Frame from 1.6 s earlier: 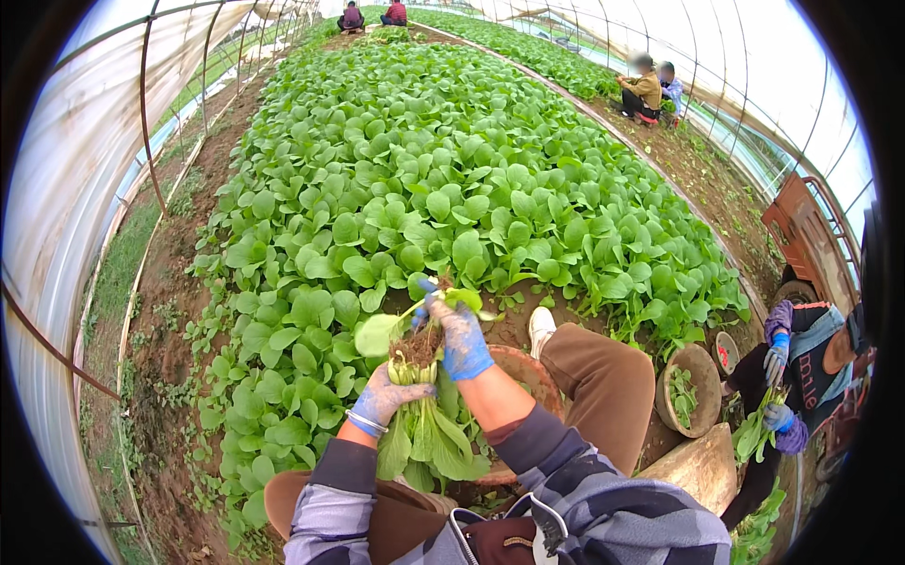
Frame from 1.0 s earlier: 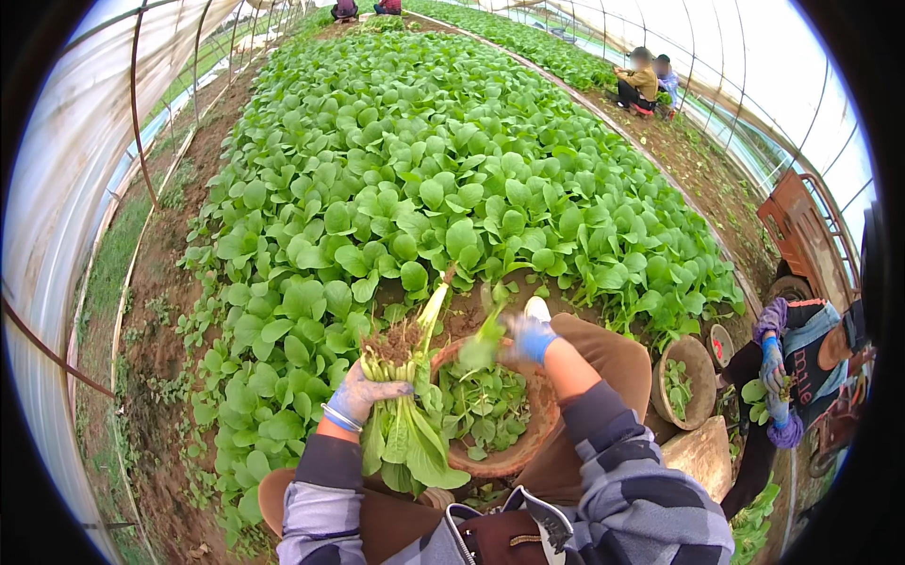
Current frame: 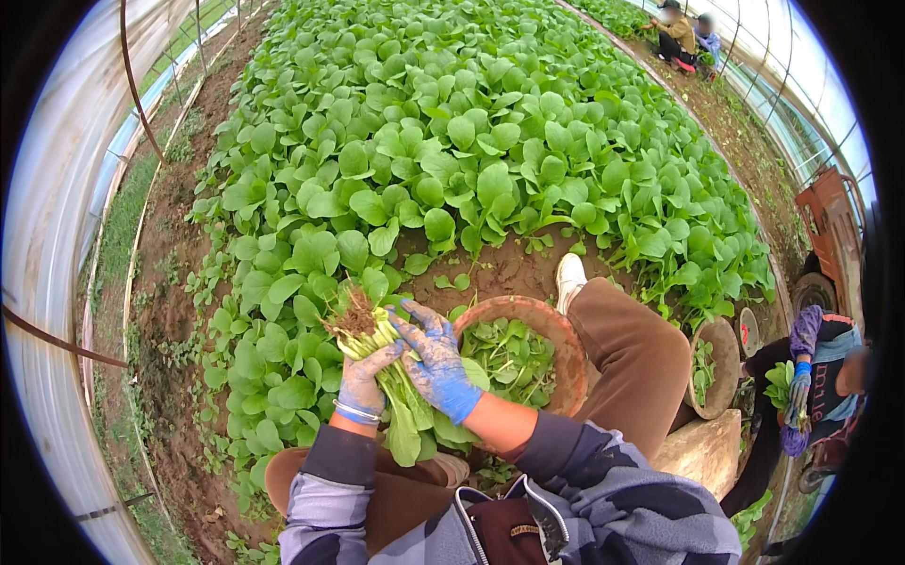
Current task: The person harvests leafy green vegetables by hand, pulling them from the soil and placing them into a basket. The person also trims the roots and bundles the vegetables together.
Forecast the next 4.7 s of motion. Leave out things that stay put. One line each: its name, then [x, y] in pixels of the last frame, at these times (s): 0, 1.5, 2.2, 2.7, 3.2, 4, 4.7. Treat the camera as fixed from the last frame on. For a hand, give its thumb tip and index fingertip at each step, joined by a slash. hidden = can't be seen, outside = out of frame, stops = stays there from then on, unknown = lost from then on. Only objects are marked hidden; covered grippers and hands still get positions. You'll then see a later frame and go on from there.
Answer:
bunch of leafy greens: [390, 370] [306, 359] [437, 399] [437, 396] [427, 367] [403, 353] [382, 358]
leafy green plant: hidden [436, 323] [492, 298] [478, 301] hidden hidden hidden
left hand: [394, 351]/[385, 315] [282, 337]/[274, 300] [453, 380]/[456, 338] [446, 381]/[451, 332] [423, 342]/[415, 305] [409, 330]/[388, 306] [366, 332]/[358, 304]
right hand: [403, 349]/[390, 313] [423, 304]/[418, 300] [547, 208]/[533, 227] [498, 303]/[476, 280] [465, 304]/[451, 304] [414, 358]/[416, 303] [404, 320]/[396, 299]

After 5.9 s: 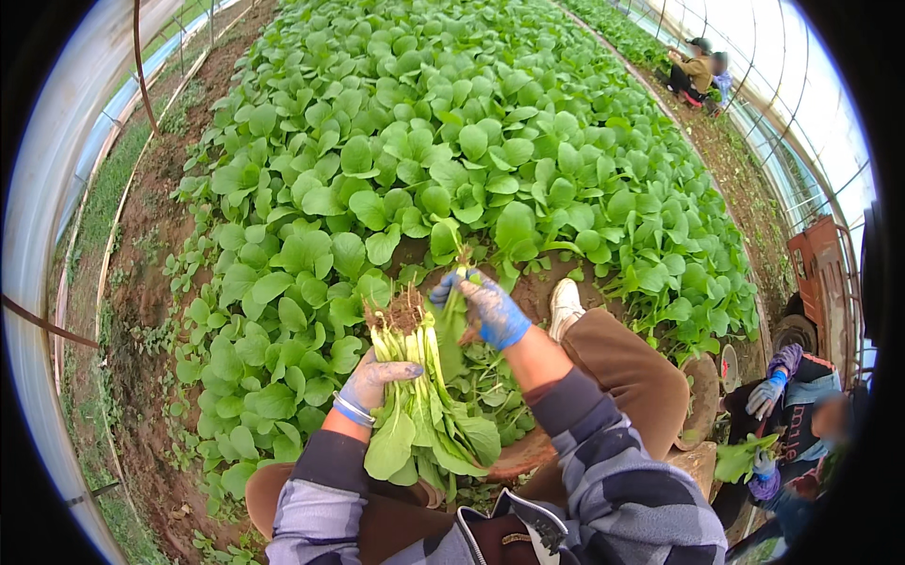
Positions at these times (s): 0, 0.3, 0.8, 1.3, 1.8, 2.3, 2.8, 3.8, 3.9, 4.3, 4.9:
bunch of leafy greens: [417, 395] [447, 417] [447, 433] [440, 397] [407, 390] [398, 391] [400, 402] [442, 430] [440, 436] [423, 404] [398, 392]
leafy green plant: [455, 304] [491, 326] [495, 346] [448, 349] hidden hidden hidden hidden hidden hidden hidden
leafy green plant: hidden hidden hidden hidden hidden [459, 234] [460, 294] [493, 332] [489, 340] [503, 361] hidden
left hand: [409, 367]/[419, 341] [458, 397]/[468, 354] [461, 410]/[476, 366] [428, 354]/[434, 329] [388, 362]/[396, 331] [383, 372]/[396, 335] [376, 371]/[385, 346] [450, 400]/[463, 360] [450, 402]/[464, 360] [419, 372]/[431, 337] [386, 356]/[383, 329]
right hand: [462, 282]/[452, 278] [521, 264]/[509, 280] [519, 346]/[508, 319] [446, 366]/[453, 340] [422, 320]/[423, 296] [439, 273]/[438, 261] [448, 289]/[447, 289] [553, 320]/[540, 310] [530, 346]/[517, 322] [500, 345]/[492, 320] [420, 364]/[413, 347]

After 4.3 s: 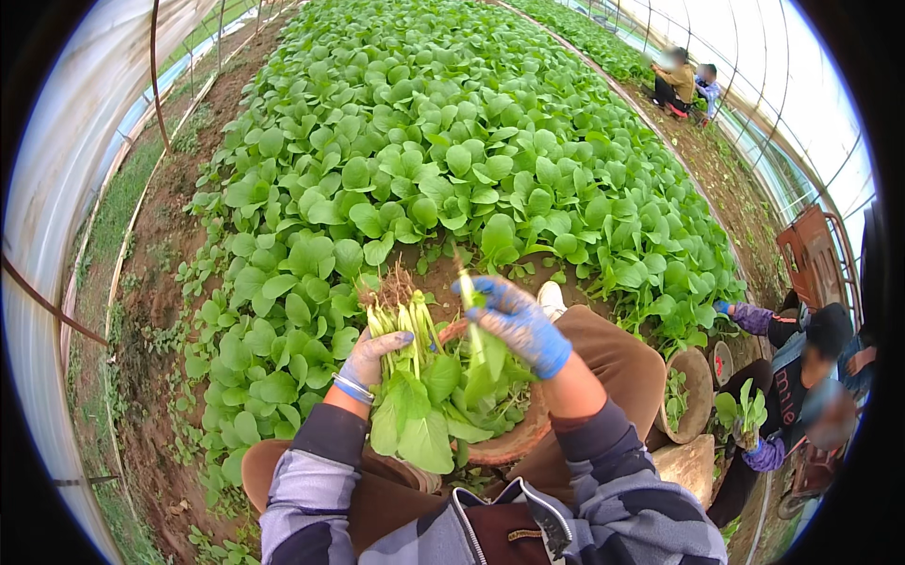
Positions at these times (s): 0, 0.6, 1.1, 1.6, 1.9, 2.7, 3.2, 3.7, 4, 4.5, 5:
bunch of leafy greens: [410, 370] [389, 361] [228, 359] [265, 349] [269, 349] [309, 359] [376, 379] [438, 386] [430, 393] [448, 390] [455, 362]
leafy green plant: hidden hidden hidden [360, 351] [371, 357] [435, 365] [481, 298] [509, 289] [494, 293] [507, 285] hidden
left hand: [406, 339]/[417, 314] [379, 330]/[377, 310] [157, 341]/[159, 322] [214, 313]/[216, 292] [218, 314]/[220, 293] [271, 321]/[283, 286] [366, 334]/[382, 301] [446, 357]/[462, 324] [427, 349]/[442, 327] [454, 360]/[464, 328] [448, 330]/[452, 305]
right hand: [471, 310]/[464, 291] [407, 334]/[401, 321] [391, 328]/[382, 341] [363, 327]/[351, 330] [366, 333]/[355, 338] [435, 336]/[423, 332] [485, 296]/[471, 265] [553, 227]/[511, 213] [596, 189]/[574, 184] [516, 295]/[499, 268] [488, 329]/[482, 305]

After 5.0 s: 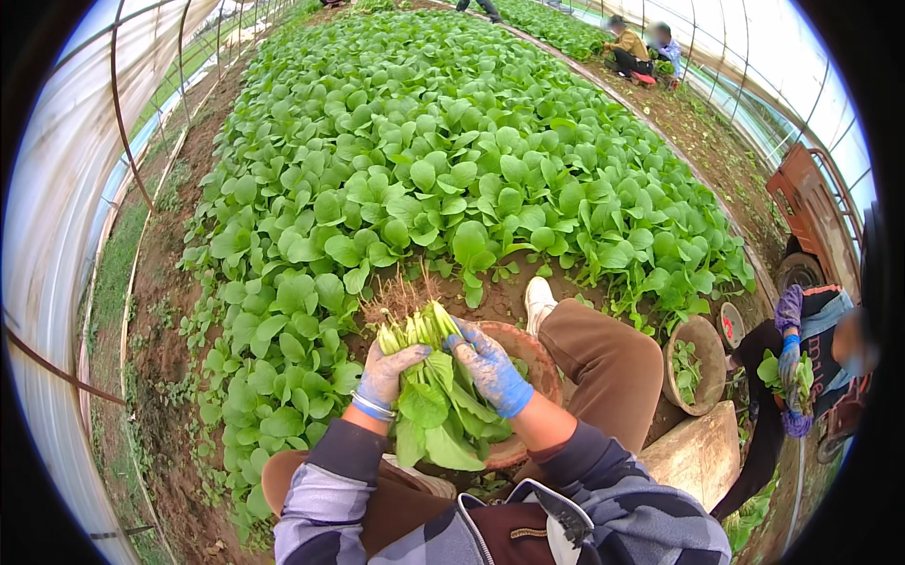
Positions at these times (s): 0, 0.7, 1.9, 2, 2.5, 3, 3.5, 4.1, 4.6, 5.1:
bunch of leafy greens: [428, 379] [414, 384] [335, 388] [338, 390] [376, 404] [441, 420] [433, 433] [431, 420] [415, 390] [384, 398]
leafy green plant: hidden hidden [357, 371] [358, 366] [399, 336] [475, 324] [466, 332] [465, 336] hidden hidden
left hand: [417, 349]/[418, 325] [404, 363]/[398, 335] [318, 388]/[312, 359] [319, 389]/[314, 360] [354, 382]/[369, 360] [445, 398]/[459, 367] [430, 414]/[450, 377] [421, 401]/[435, 365] [403, 371]/[401, 350] [374, 375]/[376, 348]
right hand: [454, 343]/[447, 320] [404, 395]/[415, 323] [356, 341]/[346, 342] [357, 345]/[348, 345] [392, 308]/[383, 314] [489, 229]/[456, 225] [506, 302]/[474, 295] [476, 306]/[445, 303] [423, 350]/[413, 329] [409, 313]/[394, 309]

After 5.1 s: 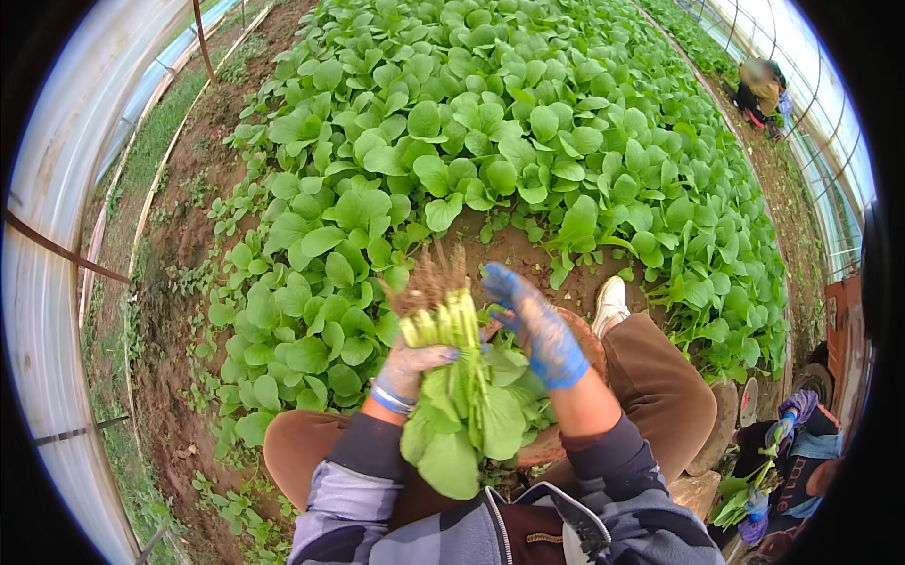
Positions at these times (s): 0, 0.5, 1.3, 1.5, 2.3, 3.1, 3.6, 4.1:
bunch of leafy greens: [455, 381] [267, 325] [372, 358] [442, 381] [497, 428] [412, 361] [282, 316] [293, 318]
leafy green plant: hidden [382, 332] [463, 286] [501, 290] [594, 351] hidden hidden hidden
handful of leafy green plants: hidden hidden hidden hidden hidden hidden [381, 344] [372, 366]
left hand: [455, 352]/[463, 315] [201, 297]/[199, 250] [349, 322]/[370, 272] [435, 348]/[457, 324] [506, 398]/[527, 361] [387, 315]/[399, 284] [214, 264]/[225, 233] [238, 264]/[242, 237]
right hand: [523, 290]/[496, 272] [406, 293]/[391, 303] [463, 268]/[448, 262] [505, 274]/[486, 260] [609, 333]/[600, 312] [525, 294]/[512, 283] [409, 326]/[399, 343] [376, 334]/[382, 341]

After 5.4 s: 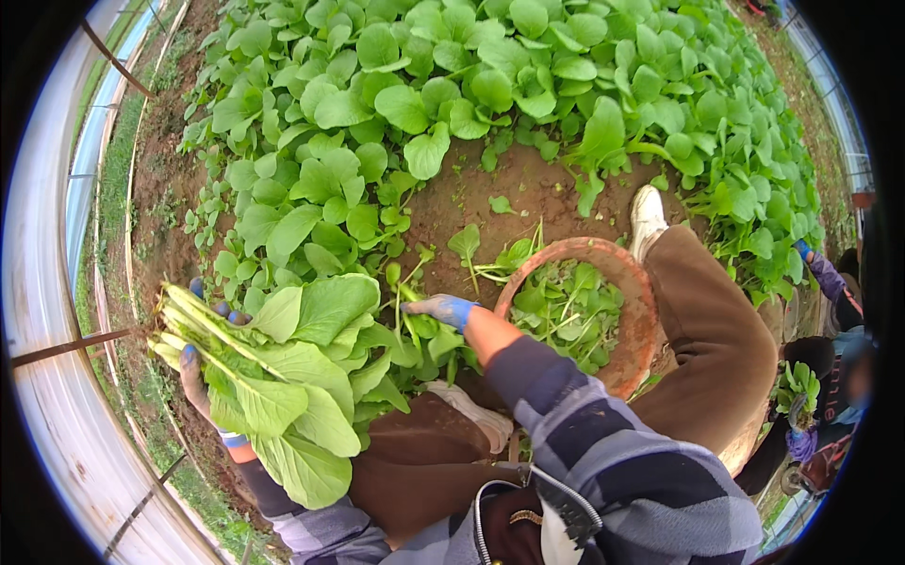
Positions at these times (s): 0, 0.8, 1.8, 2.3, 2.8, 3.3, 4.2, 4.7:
bunch of leafy greens: [271, 379] [373, 362] [491, 374] [516, 402] [506, 407] [487, 369] [491, 354] [498, 351]
handful of leafy green plants: [414, 332] [560, 309] [615, 316] [631, 295] [666, 323] [635, 283] [633, 314] [628, 318]
left hand: [191, 354]/[197, 299] [294, 318]/[317, 237] [488, 338]/[497, 273] [546, 376]/[559, 301] [549, 405]/[552, 301] [547, 394]/[537, 293] [532, 387]/[539, 307] [529, 392]/[541, 314]
right hand: [406, 311]/[403, 316] [558, 281]/[551, 283] [607, 269]/[577, 227] [640, 283]/[609, 226] [776, 224]/[728, 143] [675, 315]/[683, 278] [672, 299]/[691, 265] [664, 275]/[642, 237]

